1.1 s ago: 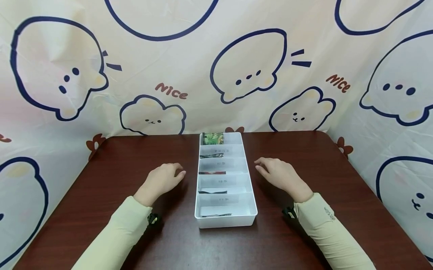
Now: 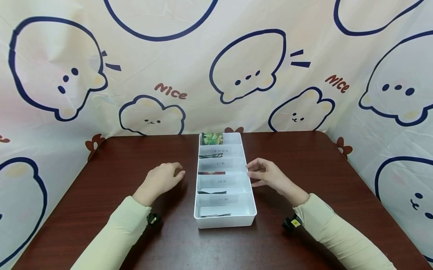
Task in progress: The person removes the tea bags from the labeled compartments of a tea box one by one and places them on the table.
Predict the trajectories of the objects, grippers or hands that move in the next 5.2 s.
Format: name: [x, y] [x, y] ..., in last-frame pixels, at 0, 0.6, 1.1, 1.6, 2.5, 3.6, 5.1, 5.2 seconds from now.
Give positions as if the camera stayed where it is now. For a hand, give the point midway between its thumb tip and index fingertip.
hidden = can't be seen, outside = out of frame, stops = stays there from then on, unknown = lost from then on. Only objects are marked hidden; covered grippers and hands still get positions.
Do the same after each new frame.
white and black tea bag: [215, 215] [215, 215] [215, 215] [215, 215] [216, 216] [212, 204] [183, 158] [183, 159]
left hand: [178, 172] [178, 171] [186, 161] [210, 200] [209, 218] [204, 196] [175, 148] [175, 149]

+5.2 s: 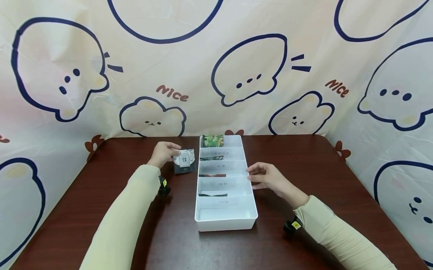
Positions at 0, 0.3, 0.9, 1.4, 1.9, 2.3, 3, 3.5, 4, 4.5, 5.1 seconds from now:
green and black tea bag: [213, 195] [213, 195] [213, 195] [213, 195] [213, 195] [213, 195] [213, 195] [213, 195] [214, 195] [213, 186] [206, 173]
left hand: [176, 151] [176, 154] [177, 154] [177, 154] [178, 147] [190, 142] [194, 185] [197, 195] [198, 196] [199, 176] [196, 156]

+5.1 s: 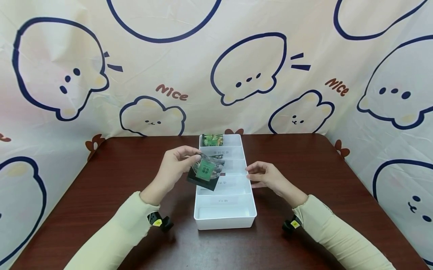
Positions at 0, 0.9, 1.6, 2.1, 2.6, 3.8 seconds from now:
green and black tea bag: [205, 172] [162, 146] [160, 158] [161, 162] stops
left hand: [195, 155] [150, 136] [148, 149] [150, 153] [150, 156] [151, 157]

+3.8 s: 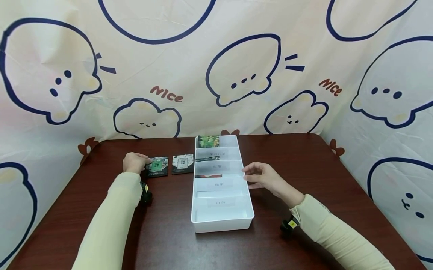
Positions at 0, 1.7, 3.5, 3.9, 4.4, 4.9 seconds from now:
red and black tea bag: [209, 176] [209, 176] [211, 177] [211, 176] [211, 175] [207, 164]
left hand: [146, 159] [177, 145] [198, 177] [198, 176] [198, 172] [193, 152]

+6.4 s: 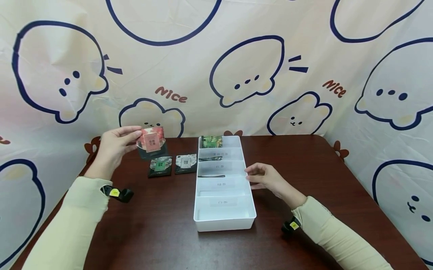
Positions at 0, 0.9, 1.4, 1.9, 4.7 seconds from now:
red and black tea bag: [152, 143] [129, 164] [132, 166] [134, 166] [134, 169]
left hand: [138, 129] [119, 153] [122, 157] [122, 159] unknown

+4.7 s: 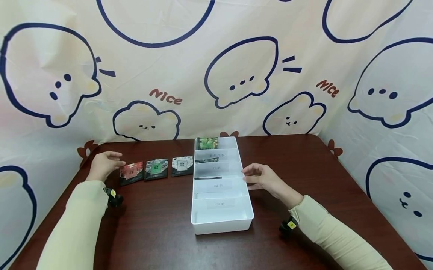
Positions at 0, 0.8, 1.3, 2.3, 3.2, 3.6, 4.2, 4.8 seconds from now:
red and black tea bag: [208, 178] [208, 178] [208, 178] [209, 178] [209, 176] [208, 170] [179, 150] [172, 169]

